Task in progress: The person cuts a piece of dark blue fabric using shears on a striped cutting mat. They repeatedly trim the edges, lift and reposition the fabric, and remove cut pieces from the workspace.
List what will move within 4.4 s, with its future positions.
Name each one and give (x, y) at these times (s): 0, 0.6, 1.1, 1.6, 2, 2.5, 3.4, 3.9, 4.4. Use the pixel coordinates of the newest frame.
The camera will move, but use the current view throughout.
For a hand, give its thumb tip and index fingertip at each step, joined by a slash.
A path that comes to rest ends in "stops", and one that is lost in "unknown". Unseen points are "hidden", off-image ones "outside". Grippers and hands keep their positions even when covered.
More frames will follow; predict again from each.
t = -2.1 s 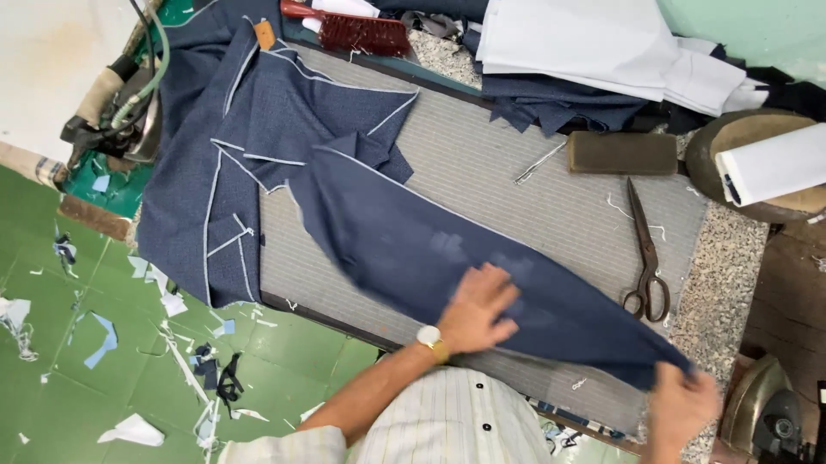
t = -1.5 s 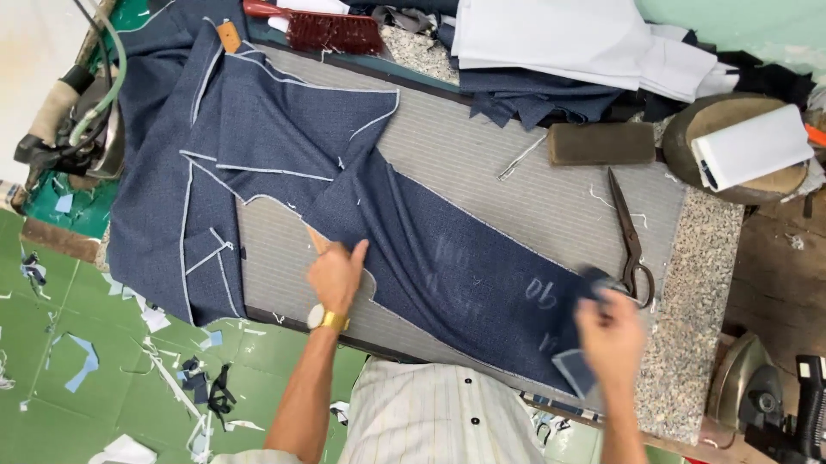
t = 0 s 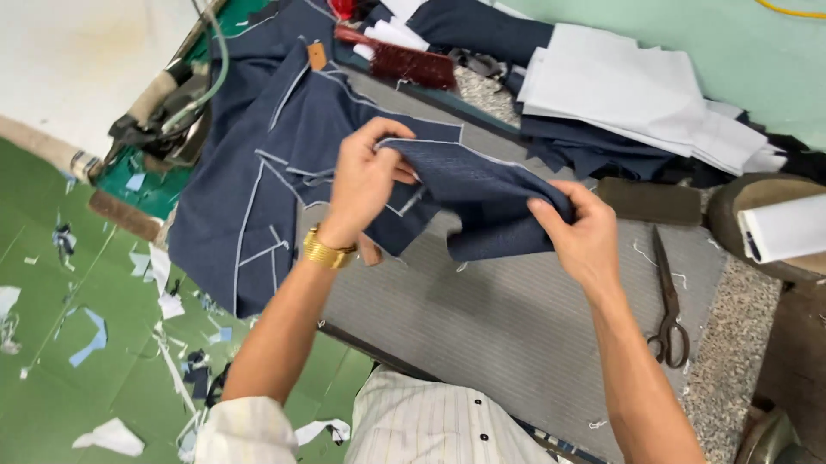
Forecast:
dark blue fabric panel with chalk numbers: (478, 200) (389, 122) (374, 134) stops
long dark blue fabric panel with white edging: (226, 232) (226, 232) (234, 228) (259, 132) (444, 297) (583, 257) (598, 353) (547, 296) (547, 225)
left hand: (393, 157)/(413, 139) (325, 117)/(304, 60) (234, 208)/(226, 214) (235, 100)/(233, 126) (549, 261)/(511, 257) (559, 219)/(539, 218) (593, 371)/(644, 311) (409, 240)/(425, 234) unknown
right hand: (536, 199)/(543, 182) (455, 123)/(463, 87) (465, 226)/(458, 221) (488, 234)/(485, 216) (475, 257)/(509, 183) (715, 325)/(711, 298) (656, 389)/(615, 369) (729, 332)/(714, 312) (727, 302)/(727, 292)

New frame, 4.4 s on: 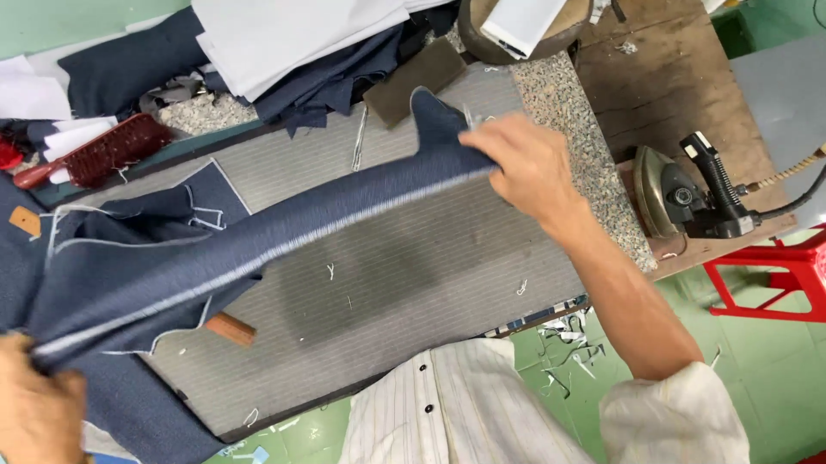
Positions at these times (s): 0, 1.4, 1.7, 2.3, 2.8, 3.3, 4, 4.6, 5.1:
large dark metal shears: (493, 148) (493, 148) (505, 150) (551, 193) (541, 204) (535, 171) (538, 150) (457, 182) (461, 191)
long dark blue fabric panel with white edging: (265, 232) (331, 303) (347, 292) (329, 295) stops
right hand: (475, 146)/(464, 141) (518, 238)/(520, 219) (523, 199)/(519, 182) (561, 224)/(565, 231) (562, 232)/(562, 229) (543, 209)/(548, 196) (549, 193)/(552, 175) (482, 218)/(481, 193) (462, 137)/(478, 108)

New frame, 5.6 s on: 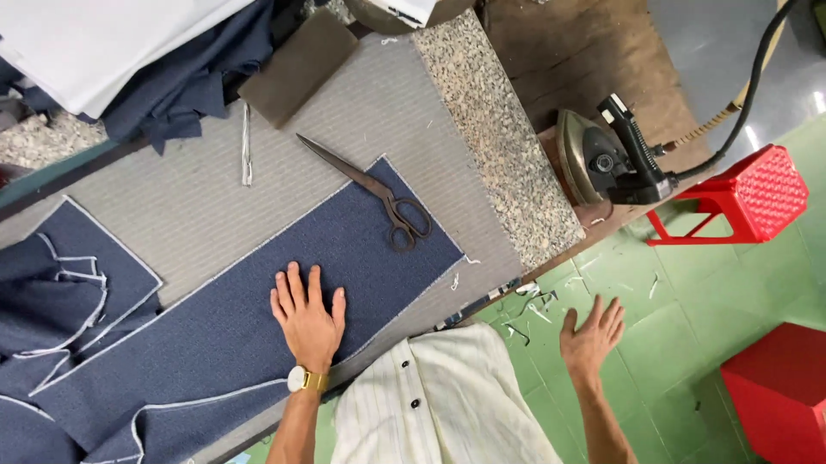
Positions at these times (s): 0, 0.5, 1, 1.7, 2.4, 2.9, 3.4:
large dark metal shears: (378, 191) (378, 191) (368, 183) (470, 272) (471, 330) (476, 326) (438, 149)
right hand: (564, 307)/(595, 287) (490, 281)/(504, 257) (405, 236)/(399, 212) (473, 318)/(467, 295) (464, 377)/(473, 356) (467, 369)/(483, 347) (453, 198)/(457, 173)

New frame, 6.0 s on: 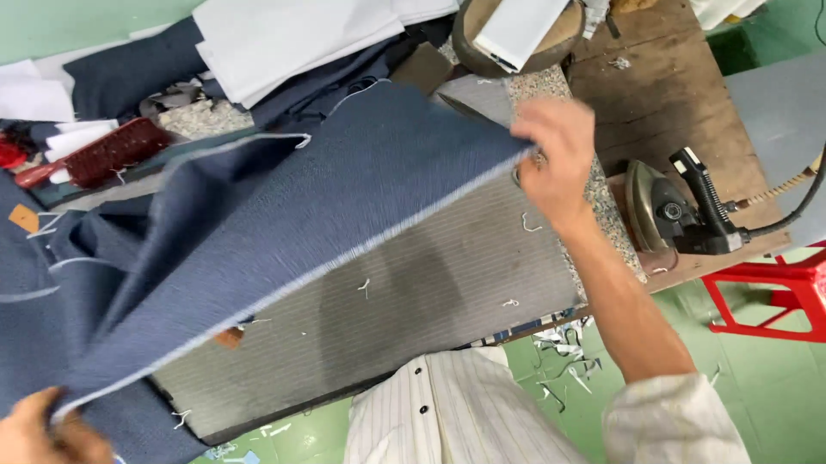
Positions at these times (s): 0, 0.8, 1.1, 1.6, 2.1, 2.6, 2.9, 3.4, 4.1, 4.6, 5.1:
large dark metal shears: hidden (488, 135) (491, 134) (501, 136) (516, 178) (517, 196) (501, 164) (499, 159) (344, 162) (303, 159) (352, 176)
dark blue fabric panel with chalk dart mark: (297, 213) (283, 280) (280, 269) stops
left hand: (68, 419)/(62, 388) (361, 284)/(344, 259) (368, 290)/(355, 262) stops
right hand: (534, 141)/(514, 130) (503, 195)/(503, 174) (526, 179)/(517, 163) (535, 171)/(527, 165) (535, 219)/(542, 196) (532, 228)/(528, 219) (515, 195)/(516, 185) (511, 195)/(516, 181) (390, 186)/(398, 171) (356, 183)/(367, 163) (414, 213)/(418, 190)

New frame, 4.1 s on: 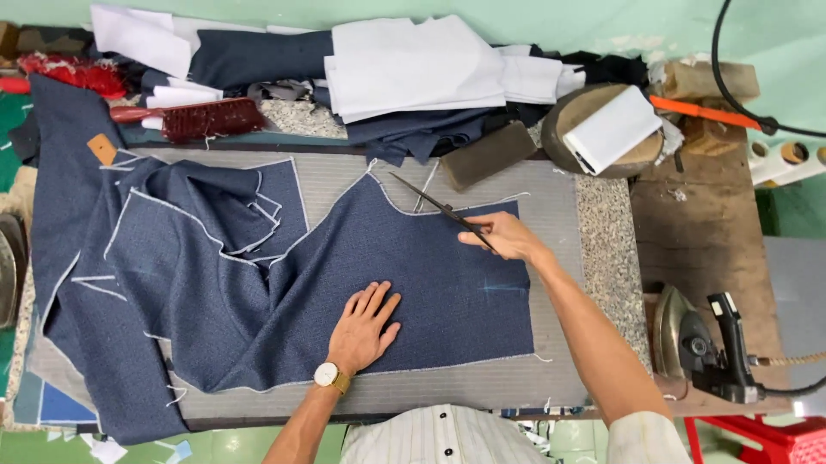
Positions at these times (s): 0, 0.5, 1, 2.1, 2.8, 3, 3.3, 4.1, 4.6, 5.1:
large dark metal shears: (447, 210) (424, 199) (466, 230) (519, 421) (567, 240) (567, 221) (578, 233) (572, 222) stops
dark blue fabric panel with chalk dart mark: (323, 284) (323, 284) (323, 284) (323, 284) (323, 284) (323, 284) (323, 284) (339, 284) (295, 285) (151, 191)
dark blue trouser leg panel: (77, 264) (77, 264) (77, 264) (77, 264) (77, 264) (77, 264) (77, 264) (77, 264) (77, 264) (45, 350)
left hand: (400, 324)/(399, 295) (398, 322)/(398, 294) (398, 323)/(398, 295) (401, 322)/(401, 295) (395, 318)/(393, 294) (386, 317)/(382, 293) (391, 317)/(384, 293) (345, 340)/(334, 320) (163, 360)/(131, 364) (6, 413)/(19, 416)
right hand: (460, 237)/(467, 225) (431, 224)/(441, 208) (475, 270)/(480, 249) (503, 460)/(515, 450) (563, 285)/(577, 271) (565, 259)/(576, 244) (557, 287)/(564, 270) (497, 306)/(513, 310) (406, 194)/(394, 190) (165, 172)/(188, 166)

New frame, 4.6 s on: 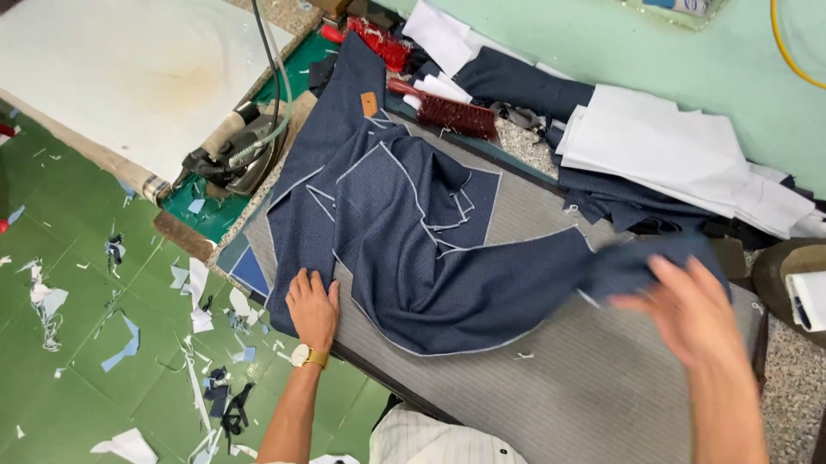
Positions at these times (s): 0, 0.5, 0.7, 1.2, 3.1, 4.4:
dark blue fabric panel with chalk dart mark: (478, 284) (425, 157) (469, 149) stops
dark blue trouser leg panel: (303, 206) (277, 231) (281, 227) (448, 234) (515, 300) (518, 302)
left hand: (335, 283)/(314, 274) (242, 262)/(246, 268) (223, 238)/(232, 245) (448, 264)/(449, 251) (272, 240)/(269, 232) (333, 244)/(335, 240)
right hand: (655, 263)/(642, 253) (505, 157)/(503, 158) (438, 284)/(435, 248) (538, 290)/(527, 276) (751, 385)/(760, 376) (684, 452)/outside

